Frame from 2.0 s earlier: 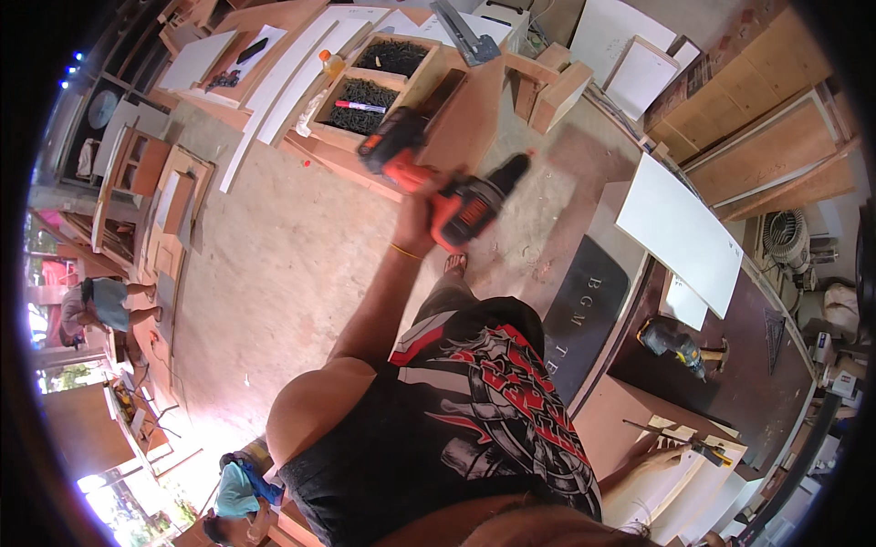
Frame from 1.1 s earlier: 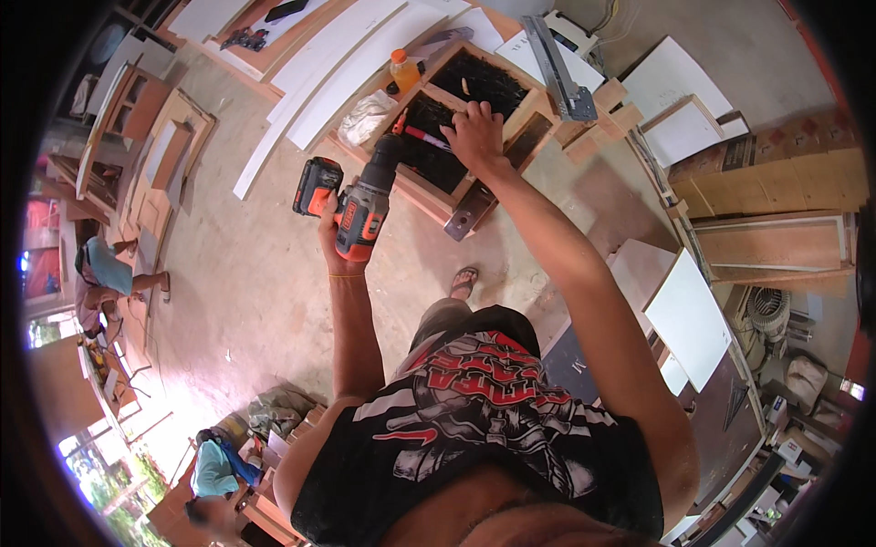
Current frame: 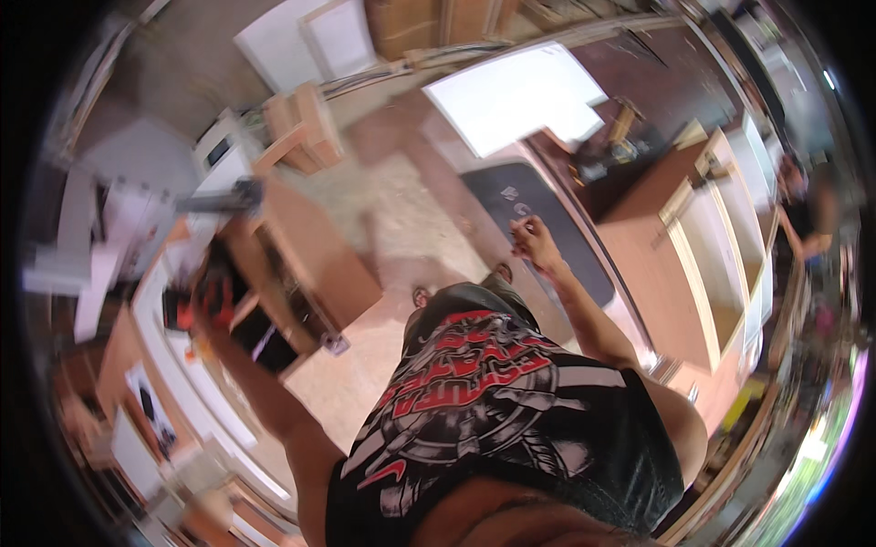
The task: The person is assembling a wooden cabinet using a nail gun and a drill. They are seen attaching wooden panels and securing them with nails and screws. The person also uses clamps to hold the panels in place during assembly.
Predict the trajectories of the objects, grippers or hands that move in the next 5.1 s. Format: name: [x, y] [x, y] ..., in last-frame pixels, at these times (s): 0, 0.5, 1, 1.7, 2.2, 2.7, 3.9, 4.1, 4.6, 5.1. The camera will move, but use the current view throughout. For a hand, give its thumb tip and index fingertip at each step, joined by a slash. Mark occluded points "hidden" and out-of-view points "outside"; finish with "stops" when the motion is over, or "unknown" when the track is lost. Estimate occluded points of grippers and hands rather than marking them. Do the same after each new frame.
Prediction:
orange and black cordless drill: [200, 301] [218, 305] stops
yellow and grey cordless drill: [602, 157] [602, 157] [597, 151] [643, 174] [706, 240] [727, 242] [733, 248] [738, 250] [734, 245] [733, 242]
small dark screw: hidden hidden [687, 242] [694, 235] [703, 234] [706, 232] [725, 227] [728, 226] [726, 228] [716, 221]
left hand: [192, 296]/[196, 287] [294, 230]/[285, 221] [574, 140]/[589, 150] [611, 171]/[614, 156] [673, 253]/[671, 225] [694, 251]/[697, 230] [693, 258]/[697, 235] [697, 258]/[702, 237] [699, 257]/[699, 231] [702, 257]/[698, 225]
right hand: [512, 219]/[514, 226] [597, 174]/[582, 177] [697, 243]/[687, 243] [692, 238]/[686, 236] [707, 237]/[702, 234] [714, 236]/[709, 235] [724, 232]/[717, 224] [726, 233]/[720, 224] [722, 232]/[717, 228] [712, 225]/[709, 222]

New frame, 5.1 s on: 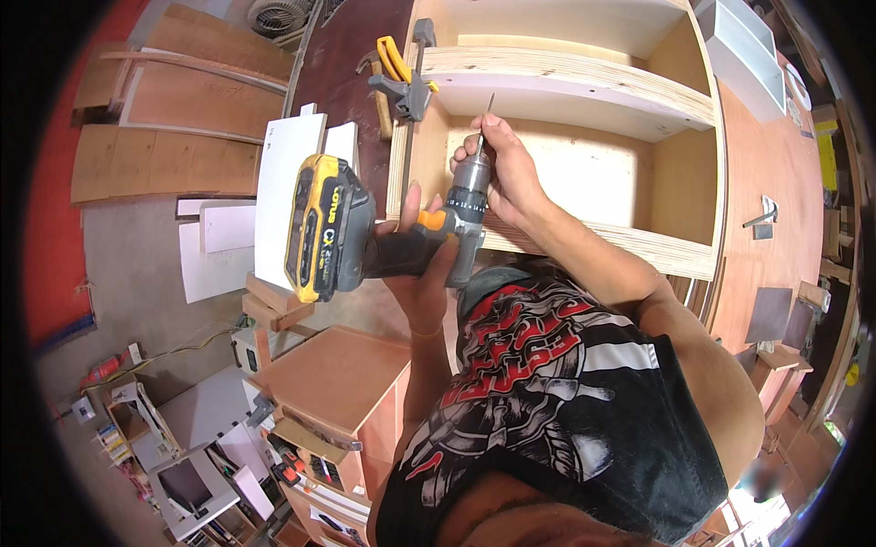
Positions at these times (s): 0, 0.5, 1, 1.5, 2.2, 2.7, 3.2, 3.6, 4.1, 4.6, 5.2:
yellow and grey cordless drill: [394, 249] [392, 240] [378, 231] [369, 174] [388, 146] [389, 147] [396, 142] [393, 141] [396, 148] [385, 151] [391, 144]
small dark screw: [490, 104] [482, 98] [466, 95] [448, 93] [450, 87] [449, 87] [449, 88] [443, 86] stops
left hand: [456, 241]/[401, 218] [443, 227]/[397, 204] [422, 219]/[384, 195] [410, 163]/[391, 164] [429, 151]/[420, 139] [432, 154]/[426, 144] [437, 151]/[427, 137] [435, 146]/[424, 135] [436, 147]/[422, 136] [432, 146]/[417, 143] [432, 140]/[427, 137]
right hand: [489, 118]/[477, 126] [478, 113]/[468, 120] [461, 111]/[451, 121] [442, 103]/[434, 108] [447, 93]/[437, 99] [453, 93]/[431, 102] [451, 91]/[439, 105] [475, 88]/[495, 55] stops

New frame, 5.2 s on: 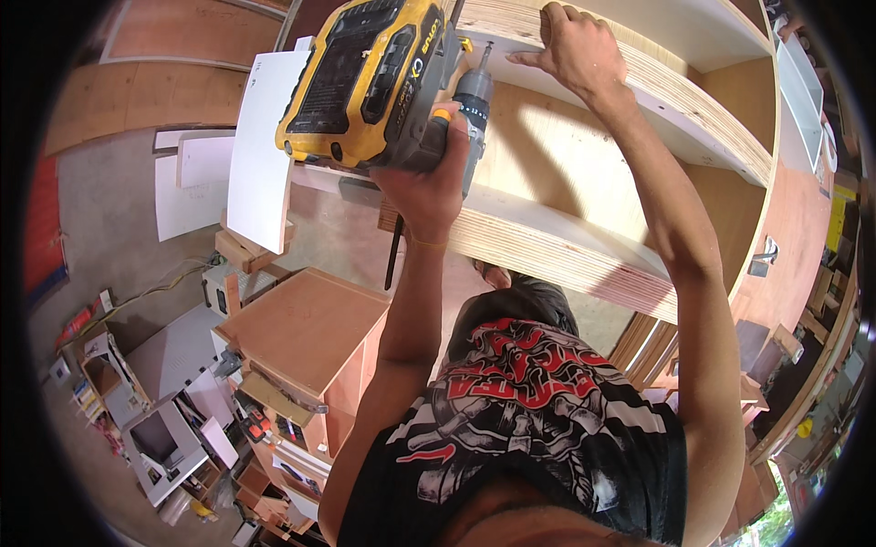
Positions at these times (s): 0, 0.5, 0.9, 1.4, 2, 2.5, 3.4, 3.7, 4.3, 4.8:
yellow and grey cordless drill: [400, 116] [399, 103] [387, 108] [400, 103] [312, 416] [338, 447] [292, 422] [289, 429] stops
grey and yellow bar clamp: [452, 48] [452, 48] [452, 48] [452, 48] [452, 48] [452, 48] [452, 48] [452, 48] [438, 28] [434, 34]
left hand: [456, 121]/[450, 115] [457, 107]/[448, 95] [447, 102]/[439, 96] [455, 100]/[441, 88] [348, 320]/[323, 319] [332, 407]/[332, 391] [289, 427]/[290, 415] [289, 414]/[293, 409] [294, 395]/[297, 405] [276, 351]/[278, 358]
right hand: [522, 52]/[555, 27] [514, 57]/[552, 28] [515, 56]/[552, 30] [515, 59]/[552, 30] [483, 42]/[503, 14] [495, 19]/outside [529, 132]/[562, 125] [512, 118]/[543, 100] [421, 73]/[456, 17] [418, 90]/[453, 14]

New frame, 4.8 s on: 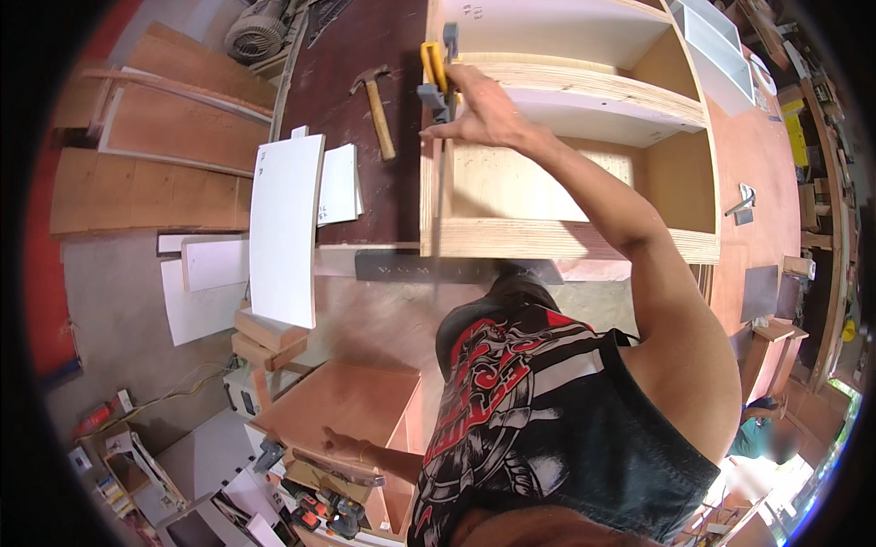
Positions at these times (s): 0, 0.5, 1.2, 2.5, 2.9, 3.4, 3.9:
grey and yellow bar clamp: [438, 90] [296, 335] [293, 476] [309, 506] stops
left hand: [321, 426]/[324, 435] [370, 371]/[360, 350] [352, 500]/[359, 493] [333, 503]/[331, 511] [447, 318]/[436, 307] [609, 264]/[604, 258] [703, 214]/[688, 192]
right hand: [430, 137]/[442, 76] [331, 341]/[282, 307] [324, 435]/[296, 422] [499, 323]/[498, 297] [670, 221]/[671, 210] [739, 240]/[736, 236] [748, 290]/[740, 291]

